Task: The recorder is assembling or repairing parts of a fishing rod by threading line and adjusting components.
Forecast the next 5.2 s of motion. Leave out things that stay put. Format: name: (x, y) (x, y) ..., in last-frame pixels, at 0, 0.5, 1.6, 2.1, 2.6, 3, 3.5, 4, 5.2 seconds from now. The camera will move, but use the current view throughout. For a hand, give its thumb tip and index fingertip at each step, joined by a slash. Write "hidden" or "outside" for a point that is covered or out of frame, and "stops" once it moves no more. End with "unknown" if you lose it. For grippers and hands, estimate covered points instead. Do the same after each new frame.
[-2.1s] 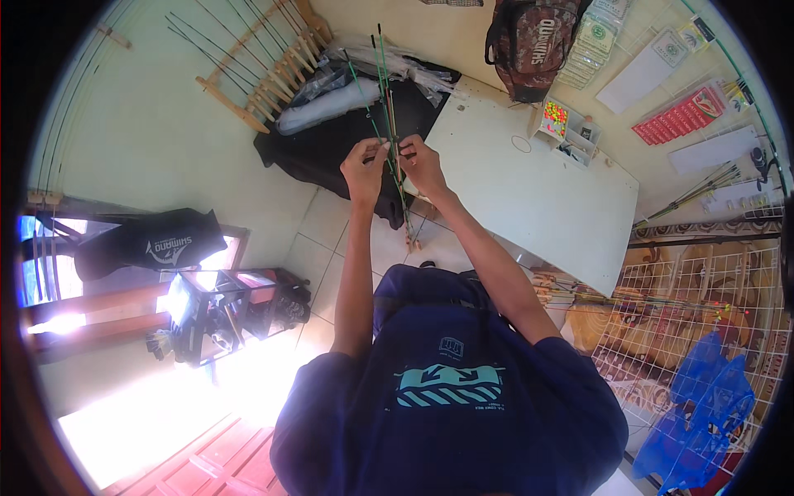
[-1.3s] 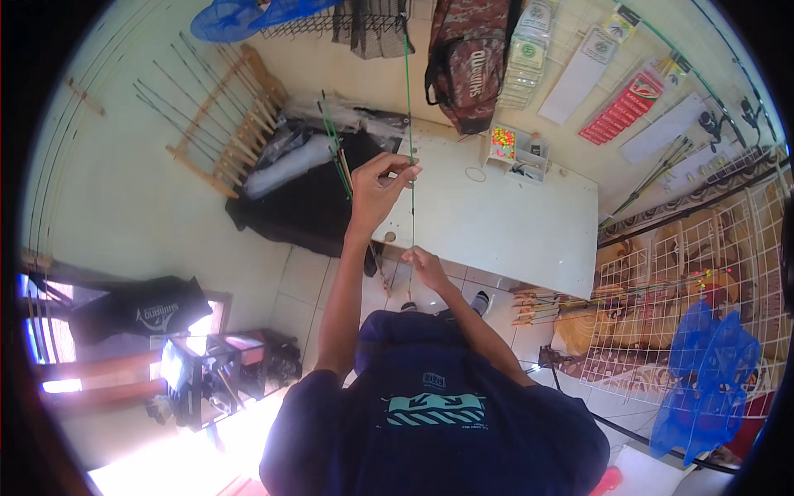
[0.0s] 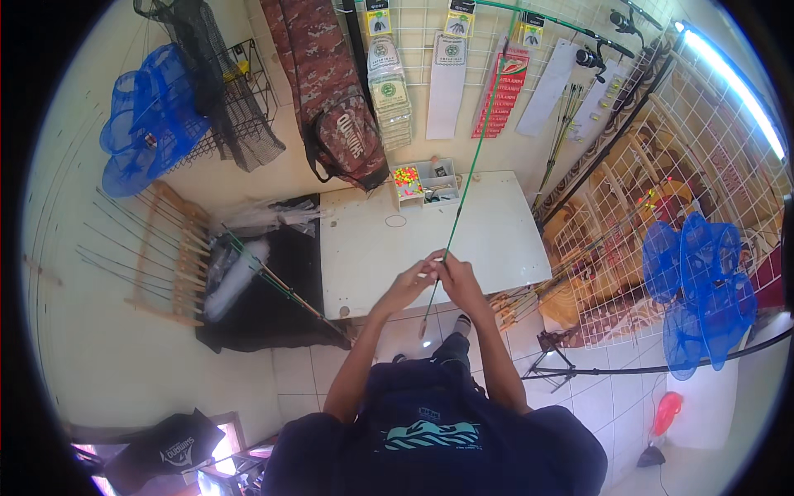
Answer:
green fishing rod with wooden handle: (462, 205) (468, 185) (440, 132) (436, 133) (432, 134) (432, 132) (430, 127) (427, 121) (446, 129)
small wooden spool of fishing line: hidden hidden hidden (459, 179) (459, 179) (459, 179) (459, 179) (460, 182) (473, 218)
left hand: (436, 274)/(438, 265) (449, 249)/(455, 245) (437, 193)/(434, 186) (445, 209)/(435, 195) (440, 218)/(441, 209) (439, 216)/(434, 210) (440, 226)/(431, 215) (443, 233)/(430, 217) (442, 242)/(425, 229)
right hand: (436, 265)/(433, 259) (457, 172)/(459, 157) (458, 179)/(455, 170) (487, 224)/(487, 215) (503, 207)/(503, 201) (482, 208)/(481, 202) (469, 221)/(471, 213) (458, 205)/(459, 188) (470, 235)/(464, 231)

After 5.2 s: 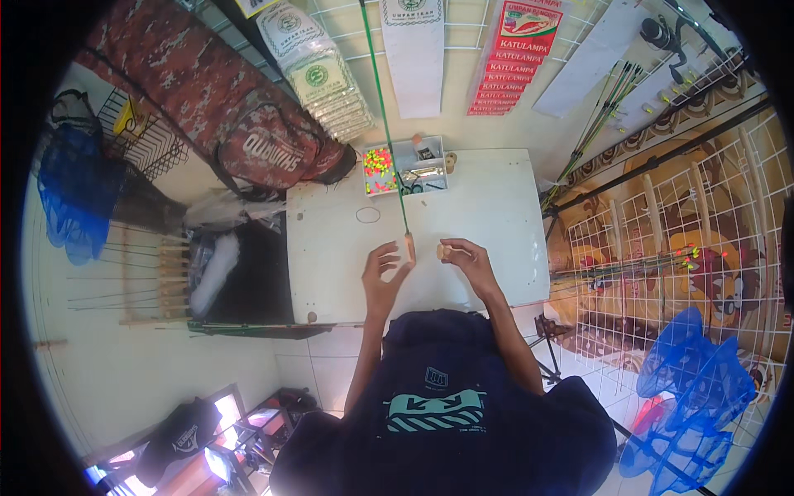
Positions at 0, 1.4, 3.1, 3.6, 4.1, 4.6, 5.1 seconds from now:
small wooden spool of fishing line: (443, 252) (337, 277) (351, 275) (354, 275) (364, 278) (353, 270) (353, 276)
left hand: (409, 265)/(391, 244) (386, 281)/(371, 263) (391, 276)/(378, 259) (391, 278)/(380, 260) (392, 286)/(388, 264) (380, 278)/(379, 258) (366, 278)/(376, 265)
right hand: (448, 253)/(442, 244) (381, 279)/(382, 261) (395, 274)/(395, 263) (396, 275)/(397, 264) (407, 272)/(407, 270) (408, 284)/(408, 286) (409, 287)/(405, 291)

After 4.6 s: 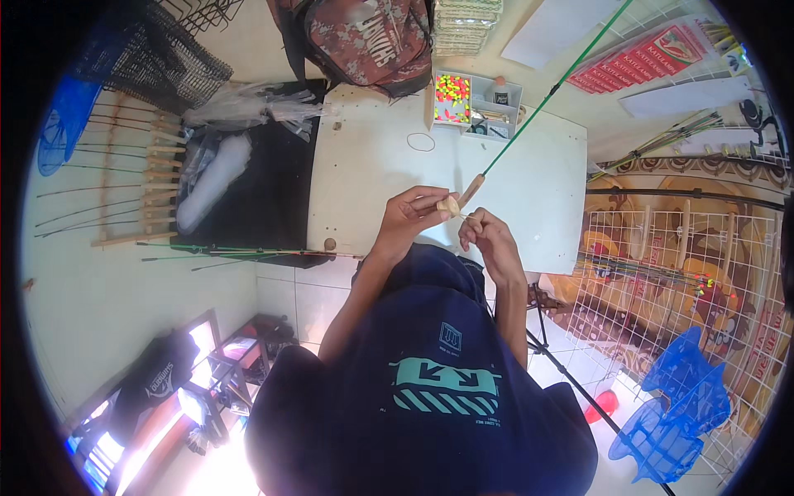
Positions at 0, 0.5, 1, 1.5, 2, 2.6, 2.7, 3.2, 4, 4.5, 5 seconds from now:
small wooden spool of fishing line: (449, 206) (439, 213) (429, 209) (407, 202) (444, 195) (459, 214) (461, 214) (432, 186) (453, 195) (443, 192) (422, 185)
thin rubber band: hidden (463, 225) (493, 207) (462, 238) (494, 194) (505, 200) stops
left hand: (447, 218)/(448, 195) (432, 215)/(442, 202) (432, 216)/(438, 205) (410, 211)/(410, 196) (438, 204)/(441, 186) (454, 220)/(458, 204) (451, 221)/(456, 205) (428, 197)/(431, 177) (446, 208)/(450, 177) (437, 210)/(440, 178) (418, 205)/(418, 174)
right hand: (478, 231)/(478, 233) (471, 234)/(465, 237) (499, 222)/(496, 224) (464, 236)/(463, 234) (500, 200)/(507, 192) (466, 227)/(469, 216) (476, 223)/(478, 215) (548, 216)/(550, 211) (529, 217)/(532, 210) (490, 227)/(489, 227) (571, 217)/(572, 215)

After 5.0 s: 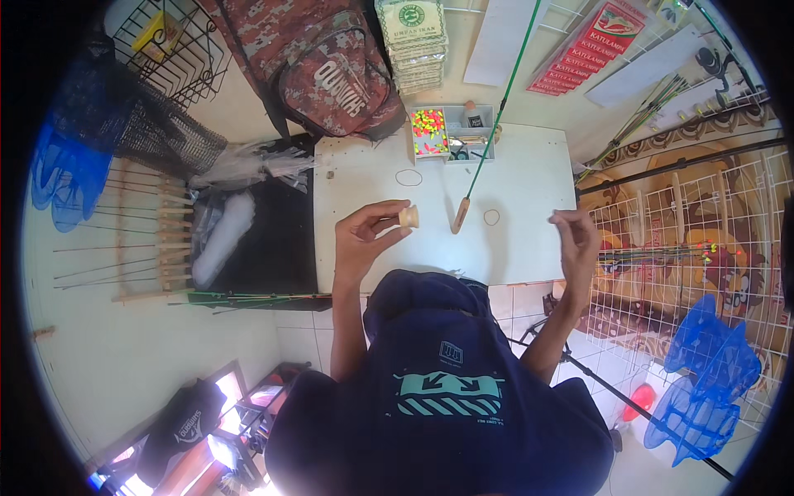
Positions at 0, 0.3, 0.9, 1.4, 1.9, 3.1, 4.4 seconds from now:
small wooden spool of fishing line: (408, 217) (383, 212) (379, 210) (398, 223) (433, 225) (408, 214) (353, 213)
left hand: (408, 236)/(403, 208) (382, 228)/(376, 203) (385, 224)/(377, 193) (417, 231)/(398, 215) (433, 240)/(437, 208) (409, 231)/(403, 203) (352, 226)/(341, 204)
right hand: (556, 219)/(556, 217) (612, 221)/(611, 223) (548, 233)/(551, 231) (549, 209)/(552, 205) (481, 212)/(476, 218) (473, 233)/(467, 235) (620, 221)/(613, 225)

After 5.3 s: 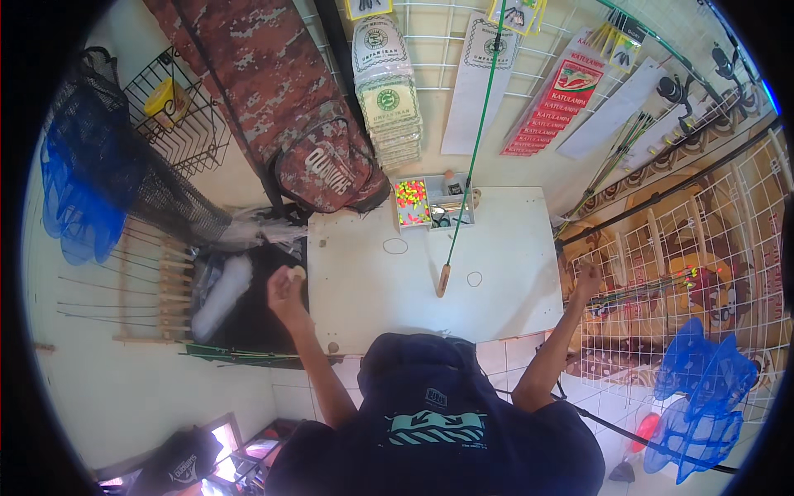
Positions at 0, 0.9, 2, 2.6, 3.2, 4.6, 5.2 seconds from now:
green fishing rod with wooden handle: (469, 181) (469, 181) (475, 182) (488, 194) (493, 191) (487, 194) (478, 211)
left hand: (298, 275)/(289, 268) (435, 302)/(436, 285) (469, 206)/(468, 187) (481, 213)/(483, 195) (483, 212)/(484, 195) (477, 217)/(477, 201) (477, 224)/(481, 208)
right hand: (583, 263)/(584, 263) (455, 269)/(431, 259) (469, 212)/(465, 202) (491, 214)/(494, 206) (491, 210)/(498, 207) (485, 210)/(483, 209) (476, 227)/(471, 223)

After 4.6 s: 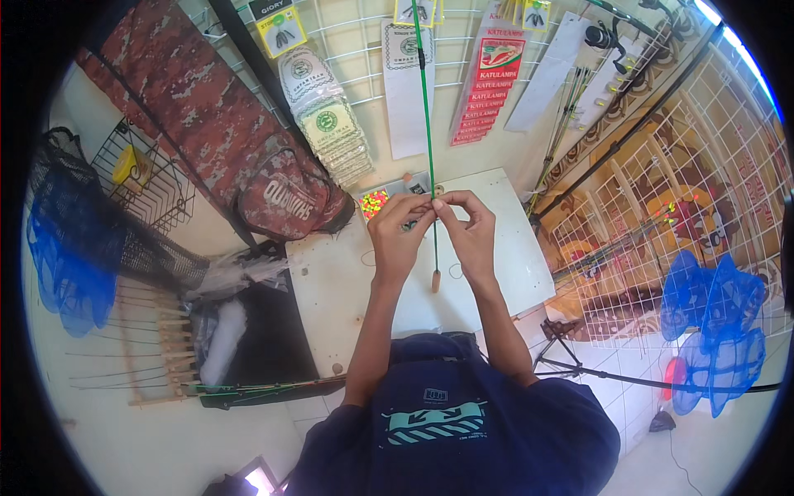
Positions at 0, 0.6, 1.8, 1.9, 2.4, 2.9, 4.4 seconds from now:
green fishing rod with wooden handle: (433, 186) (421, 201) (428, 207) (430, 207) (437, 210) stops
left hand: (433, 211)/(429, 195) (430, 217)/(431, 200) (430, 220)/(432, 203) (433, 221)/(436, 204) stops
right hand: (439, 202)/(437, 201) (432, 220)/(427, 218) (438, 234)/(438, 228) (439, 235)/(440, 230) (438, 235)/(444, 233) (443, 235)/(446, 235) (446, 229)/(433, 223)

